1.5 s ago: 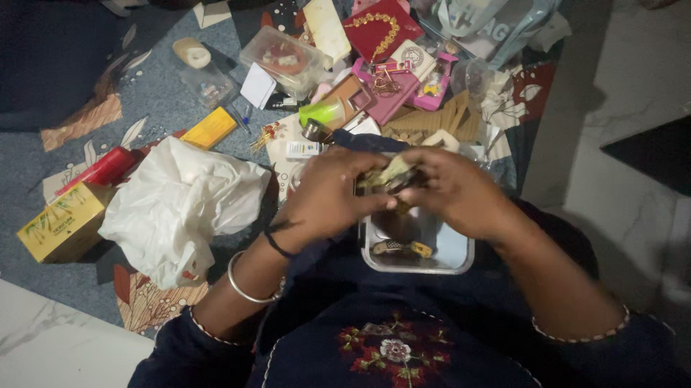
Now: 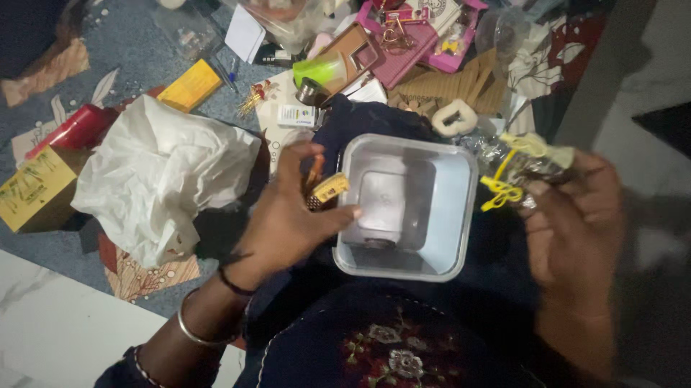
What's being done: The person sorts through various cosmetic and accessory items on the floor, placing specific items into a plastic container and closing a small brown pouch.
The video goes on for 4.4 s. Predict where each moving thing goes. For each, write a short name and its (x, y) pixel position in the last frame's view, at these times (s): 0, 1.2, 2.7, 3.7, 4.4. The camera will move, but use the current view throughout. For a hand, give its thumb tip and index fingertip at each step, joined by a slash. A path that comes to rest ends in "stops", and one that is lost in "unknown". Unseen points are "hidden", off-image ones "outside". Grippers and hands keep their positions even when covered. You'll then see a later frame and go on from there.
clear square plastic container: (405, 208) outside (387, 154) (383, 166) (382, 169)
bunch of yellow and dark claw clips: (523, 172) (400, 42) (356, 154) (331, 188) (331, 188)
gold checkered hair clip: (328, 191) hidden (336, 163) (394, 176) (394, 176)
orange hair clip: (314, 172) hidden (308, 151) (379, 137) (355, 133)
left hand: (357, 207)/(310, 142) (238, 30)/(221, 25) (337, 171)/(307, 120) (341, 126)/(324, 50) (327, 129)/(340, 88)
right hand: (537, 183)/(559, 152) (420, 51)/(420, 23) (365, 152)/(376, 124) (420, 132)/(410, 125) (400, 146)/(395, 135)

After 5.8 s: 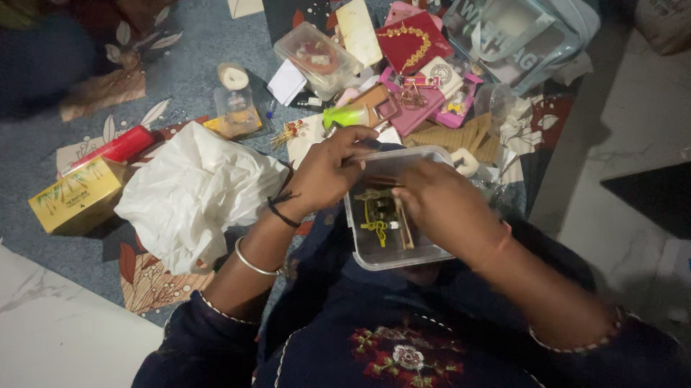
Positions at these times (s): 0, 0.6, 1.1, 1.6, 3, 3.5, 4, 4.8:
gold checkered hair clip: (405, 226) (404, 195) (403, 167) (442, 164) hidden hidden hidden (381, 181)
orange hair clip: (379, 180) (391, 177) (394, 184) (396, 191) hidden hidden (371, 200) (371, 200)
left hand: (358, 166)/(372, 135) (362, 170)/(376, 138) (363, 172)/(381, 147) (394, 238)/(395, 224) (353, 173)/(367, 152) (358, 170)/(372, 152) (340, 149)/(349, 143) (285, 141)/(282, 138)
right hand: (395, 194)/(402, 186) (421, 210)/(420, 182) (426, 177)/(420, 162) (453, 178)/(449, 158) (391, 191)/(388, 180) (394, 195)/(387, 184) (387, 188)/(379, 181) (398, 197)/(396, 186)

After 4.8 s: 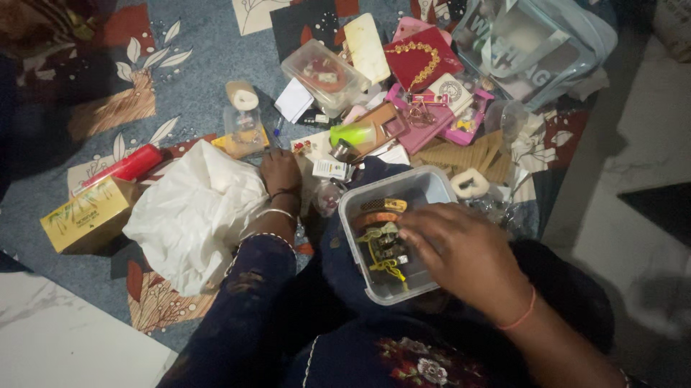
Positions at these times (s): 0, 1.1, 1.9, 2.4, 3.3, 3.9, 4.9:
clear square plastic container: (399, 235) (399, 235) (399, 235) (399, 235) (407, 253) (413, 245) (410, 238)
bunch of gold hairpins with red tips: hidden (425, 228) (433, 232) (436, 262) (442, 254) stops
cream square claw clip: (470, 183) (470, 183) (470, 183) (470, 183) (457, 192) (502, 176) hidden
left hand: (289, 159)/(286, 156) (415, 246)/(427, 249) (397, 230)/(403, 224) (427, 250)/(433, 236) (373, 209)/(388, 188) (381, 200)/(395, 183) (377, 193)/(384, 179)
right hand: (405, 234)/(403, 222) (435, 285)/(432, 184) (483, 228)/(494, 148) (467, 233)/(464, 185) (474, 189)/(483, 183) (512, 157)/(520, 147) (511, 188)/(513, 186)

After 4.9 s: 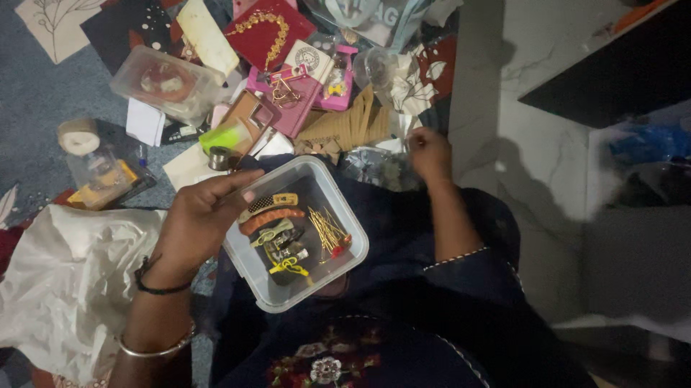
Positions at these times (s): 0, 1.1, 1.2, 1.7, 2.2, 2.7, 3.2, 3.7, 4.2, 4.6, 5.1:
blue scrunchie in clear wrapper: (376, 167) (350, 132) (326, 128) (304, 229) (322, 235) (289, 262) stops
white flower garland: hidden (406, 132) (410, 114) (386, 134) (392, 134) (381, 117) (381, 131) (423, 73) (463, 77) (385, 88) (295, 197)
left hand: (252, 196)/(259, 177) (332, 138)/(317, 129) (316, 133)/(309, 113) (288, 194)/(301, 163) (310, 231)/(311, 207) (360, 187)/(315, 98) (372, 98)/(380, 102) (365, 21)/(379, 12) (415, 172)/(422, 144) (379, 146)/(351, 96) (254, 133)/(239, 124)
right hand: (416, 136)/(418, 132) (410, 110)/(411, 110) (441, 78)/(413, 99) (440, 89)/(417, 97) (438, 101)/(418, 104) (419, 135)/(393, 101) (422, 166)/(428, 65) (481, 137)/(440, 128) (527, 25)/outside (392, 111)/(385, 77) (320, 222)/(299, 194)

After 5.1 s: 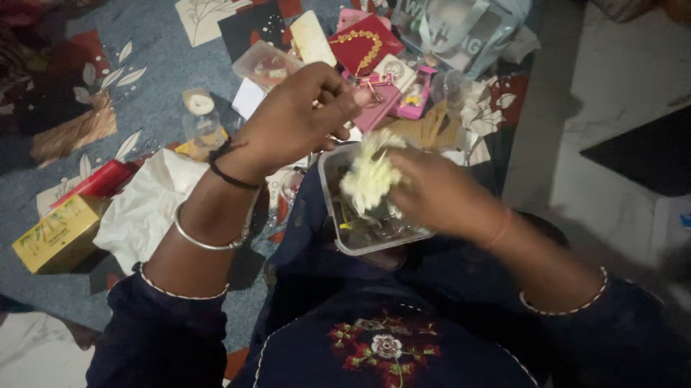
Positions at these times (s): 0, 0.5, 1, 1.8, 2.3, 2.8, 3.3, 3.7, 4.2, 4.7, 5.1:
white flower garland: (373, 172) (379, 218) (372, 192) (361, 214) stops
small white jewelry packet: (443, 162) (443, 162) (443, 162) (424, 163) (421, 147) (394, 137) (351, 173) (347, 188) (353, 185) (348, 186) (349, 192)
left hand: (366, 99)/(347, 98) (372, 224)/(366, 183) (358, 209)/(355, 199) (338, 194)/(368, 168) (372, 136)/(380, 132) (377, 146)/(381, 133) (342, 174)/(336, 150) (336, 206)/(334, 183) (342, 190)/(341, 161) (340, 186)/(338, 153) (332, 171)/(341, 159)
right hand: (391, 197)/(377, 169) (404, 213)/(383, 183) (387, 225)/(368, 185) (420, 176)/(428, 178) (443, 172)/(452, 179) (422, 160)/(433, 120) (370, 184)/(374, 162) (371, 196)/(355, 171) (453, 148)/(456, 132) (432, 195)/(440, 183) (461, 145)/(458, 134)

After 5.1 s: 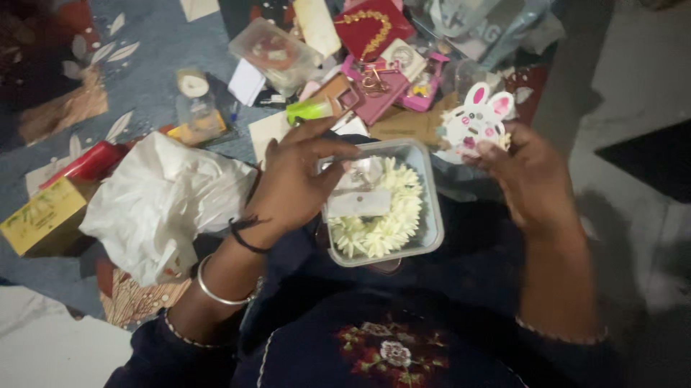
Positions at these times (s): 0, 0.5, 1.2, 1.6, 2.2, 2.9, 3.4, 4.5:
clear square plastic container: (382, 203) (364, 196) (364, 196) (364, 196) (368, 193) (369, 194) (353, 196) (359, 190)
bunny-shaped hair clip card: (477, 122) (358, 186) (350, 185) (341, 180) (340, 179) (346, 180) (338, 171) hidden
clear plastic bag: hidden hidden hidden hidden hidden (477, 119) (395, 177) (340, 209)
left hand: (341, 167)/(351, 155) (335, 171)/(340, 151) (326, 206)/(320, 187) (316, 201)/(319, 176) (308, 189)/(322, 149) (313, 182)/(325, 147) (318, 178)/(326, 148) (334, 194)/(316, 153)
right hand: (482, 144)/(478, 131) (401, 213)/(363, 194) (362, 203)/(355, 166) (432, 165)/(435, 124) (439, 200)/(442, 192) (488, 130)/(486, 103) (407, 168)/(391, 142) (369, 182)/(375, 145)

